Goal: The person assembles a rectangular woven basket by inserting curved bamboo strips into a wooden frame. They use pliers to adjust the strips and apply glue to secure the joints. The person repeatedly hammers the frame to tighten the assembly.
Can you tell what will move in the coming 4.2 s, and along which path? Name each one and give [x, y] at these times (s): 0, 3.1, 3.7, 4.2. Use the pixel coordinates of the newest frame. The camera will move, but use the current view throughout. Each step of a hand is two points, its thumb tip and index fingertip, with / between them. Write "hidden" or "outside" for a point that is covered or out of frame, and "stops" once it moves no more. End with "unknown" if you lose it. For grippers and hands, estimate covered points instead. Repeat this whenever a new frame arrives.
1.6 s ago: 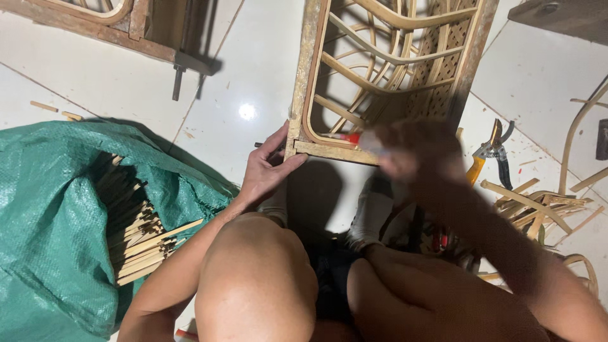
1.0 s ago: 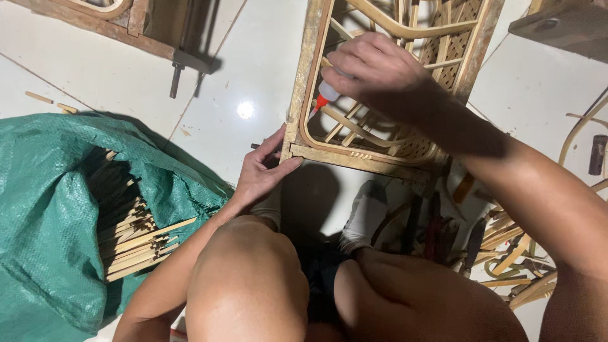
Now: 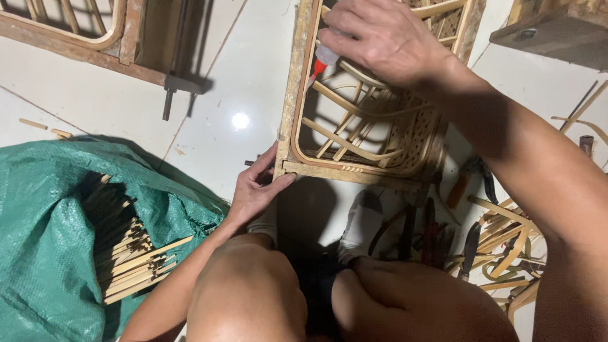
glue bottle with red nozzle: [326, 57] hidden outside outside

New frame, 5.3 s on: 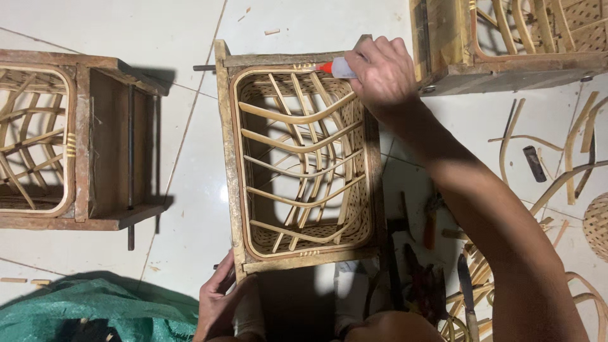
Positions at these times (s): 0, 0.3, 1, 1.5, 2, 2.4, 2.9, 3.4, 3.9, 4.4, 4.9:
glue bottle with red nozzle: [340, 67] [349, 63] [372, 64] [377, 131] [376, 127] [377, 129] [375, 155] [375, 153] [369, 191] [370, 192] [376, 229]
wooden mold frame with woven basket: [302, 161] [297, 161] [296, 162] [287, 156] [288, 157] [288, 156] [285, 150] stops
left hand: [248, 284]/[234, 251] [248, 283]/[233, 250] [246, 282]/[232, 250] [241, 277]/[229, 246] [239, 278]/[227, 246] [239, 277]/[227, 245] [238, 274]/[228, 242] [237, 275]/[226, 243] [234, 274]/[223, 243] [234, 275]/[224, 243] [239, 272]/[227, 240]
right hand: [353, 77]/[347, 55] [365, 72]/[360, 53] [386, 70]/[384, 55] [384, 134]/[375, 145] [381, 124]/[373, 135] [380, 129]/[373, 138] [381, 157]/[373, 168] [379, 154]/[372, 165] [373, 191]/[369, 201] [374, 193]/[369, 204] [381, 231]/[375, 239]

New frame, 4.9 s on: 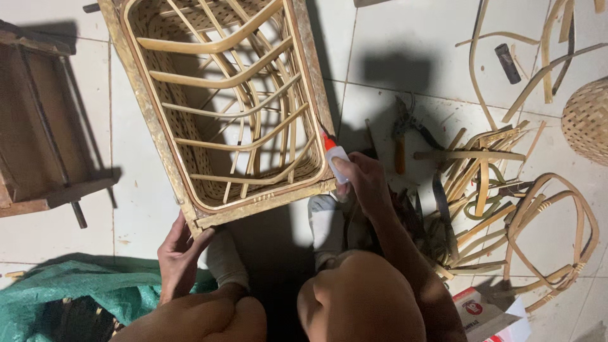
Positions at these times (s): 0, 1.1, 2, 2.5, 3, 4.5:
glue bottle with red nozzle: [336, 161] [339, 184] [328, 180] [322, 174] [332, 166] [257, 197]
left hand: [208, 235]/[188, 206] [206, 228]/[187, 200] [152, 198]/[128, 175] [193, 220]/[160, 194] [194, 218]/[163, 194] [192, 213]/[160, 195]
right hand: [339, 162]/[337, 173] [340, 183]/[336, 190] [330, 191]/[330, 165] [330, 187]/[324, 164] [341, 179]/[334, 158] [269, 204]/[255, 187]

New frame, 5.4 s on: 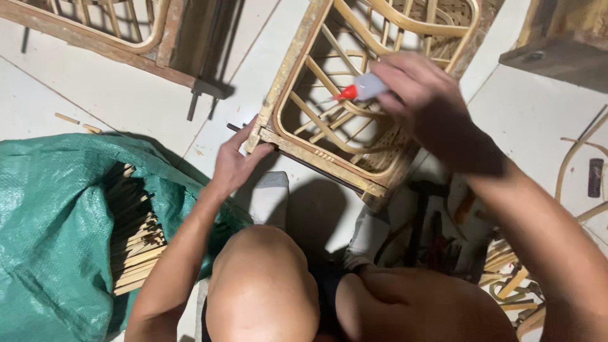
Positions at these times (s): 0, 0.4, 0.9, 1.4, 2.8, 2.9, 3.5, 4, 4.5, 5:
glue bottle with red nozzle: [367, 87] [310, 63] [294, 66] [334, 26] outside outside outside outside [530, 42] [469, 179]
wooden mold frame with woven basket: [372, 66] [375, 72] [374, 67] [376, 80] [365, 71] [368, 68] [366, 62] [354, 49] [340, 55] [338, 61]
left hand: [270, 147]/[257, 117] [265, 127]/[257, 110] [266, 125]/[257, 108] [268, 130]/[259, 110] [266, 131]/[259, 113] [267, 132]/[259, 112] [255, 163]/[245, 154] [270, 120]/[263, 133] [250, 60]/[238, 53] outside
right hand: [377, 92]/[374, 71] [324, 51]/[308, 42] [321, 46]/[296, 45] [352, 16]/[339, 3] outside outside outside outside [513, 48]/[519, 44] [453, 178]/[465, 174]

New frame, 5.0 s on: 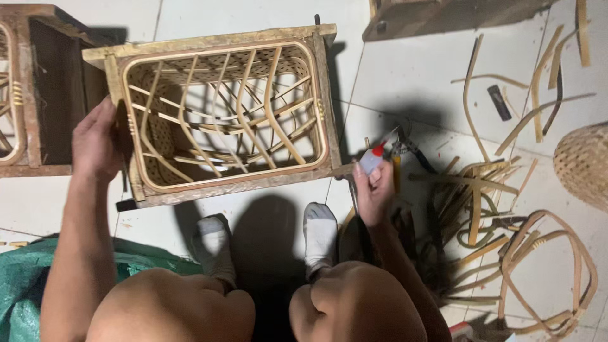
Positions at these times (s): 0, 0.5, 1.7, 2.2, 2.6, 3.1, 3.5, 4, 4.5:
glue bottle with red nozzle: [371, 161] [344, 159] [337, 180] [331, 171] [334, 176] [336, 198] [335, 201] [321, 193] [317, 185]
wooden mold frame with woven basket: [221, 114] [217, 121] [217, 124] [217, 124] [217, 123] [218, 122] [217, 119] [214, 124] [214, 124]
left hand: [107, 105]/[118, 98] [111, 171]/[117, 172] [107, 178]/[123, 169] [106, 178]/[123, 168] [107, 177]/[123, 168] [107, 177]/[122, 167] [107, 179]/[123, 166] [182, 212]/[178, 212] [206, 203]/[209, 207]
right hand: [358, 166]/[368, 158] [338, 173]/[339, 166] [337, 187]/[338, 188] [333, 178]/[333, 185] [336, 183]/[336, 190] [337, 203]/[337, 207] [337, 209]/[337, 215] [328, 206]/[333, 182] [330, 199]/[328, 177]

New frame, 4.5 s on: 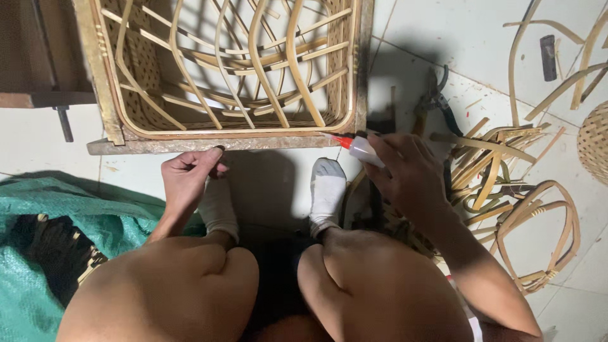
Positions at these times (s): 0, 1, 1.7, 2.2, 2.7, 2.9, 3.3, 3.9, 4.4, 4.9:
glue bottle with red nozzle: [364, 150] [311, 157] [315, 161] [251, 165] [316, 133] [448, 74] [491, 43] [458, 57] stops
reddish wooden mold frame with woven basket: [33, 52] [33, 52] [33, 52] [33, 52] [33, 52] [33, 52] [33, 52] [33, 52] outside outside
left hand: [215, 152]/[217, 157] [218, 156]/[222, 161] [221, 157]/[226, 159] [212, 157]/[220, 161] [182, 161]/[192, 162] [114, 183]/[130, 185] [84, 208]/[86, 204] outside outside outside
right hand: [368, 164]/[371, 138] [323, 170]/[321, 141] [328, 172]/[324, 146] [270, 173]/[264, 144] [323, 148]/[329, 123] [420, 84]/[439, 77] [475, 47]/[487, 45] [440, 99]/[438, 96] [400, 131]/[399, 121] [387, 135]/[397, 121]

